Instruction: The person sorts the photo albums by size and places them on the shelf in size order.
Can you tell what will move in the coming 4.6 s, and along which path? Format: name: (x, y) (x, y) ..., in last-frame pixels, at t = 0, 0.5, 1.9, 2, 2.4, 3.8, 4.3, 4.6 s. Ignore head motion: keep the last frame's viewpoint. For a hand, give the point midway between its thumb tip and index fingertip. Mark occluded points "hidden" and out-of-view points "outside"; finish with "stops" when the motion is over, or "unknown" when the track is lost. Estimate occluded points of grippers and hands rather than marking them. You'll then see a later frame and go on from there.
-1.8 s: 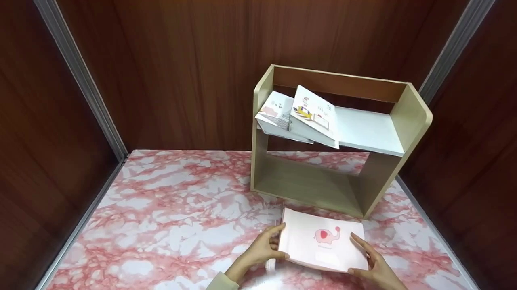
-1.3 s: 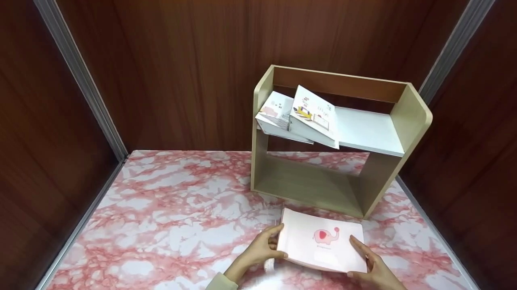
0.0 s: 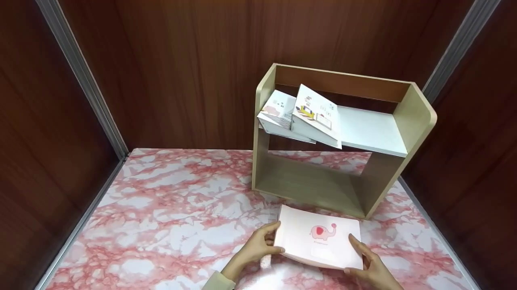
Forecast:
stack of pink elephant photo albums: (318, 238) (317, 237) (312, 232) (312, 232) (311, 230) (306, 226) stops
left hand: (286, 233) (285, 232) (280, 227) (280, 227) (278, 225) (274, 222) stops
right hand: (351, 250) (350, 249) (343, 243) (342, 243) (341, 241) (336, 237) stops

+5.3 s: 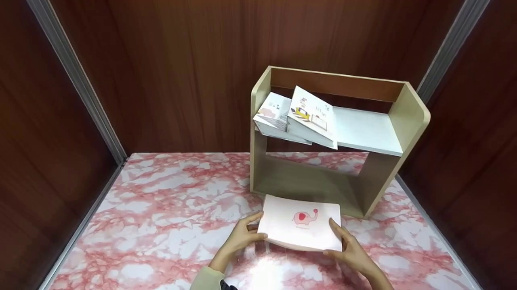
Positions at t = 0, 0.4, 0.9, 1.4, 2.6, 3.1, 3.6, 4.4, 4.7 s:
stack of pink elephant photo albums: (301, 223) (299, 222) (298, 222) (297, 219) (295, 216) (296, 215) (296, 212) stops
left hand: (269, 221) (268, 220) (268, 218) (266, 216) (265, 213) (265, 211) (266, 209) stops
right hand: (330, 233) (329, 232) (327, 230) (326, 227) (324, 224) (324, 223) (324, 221) stops

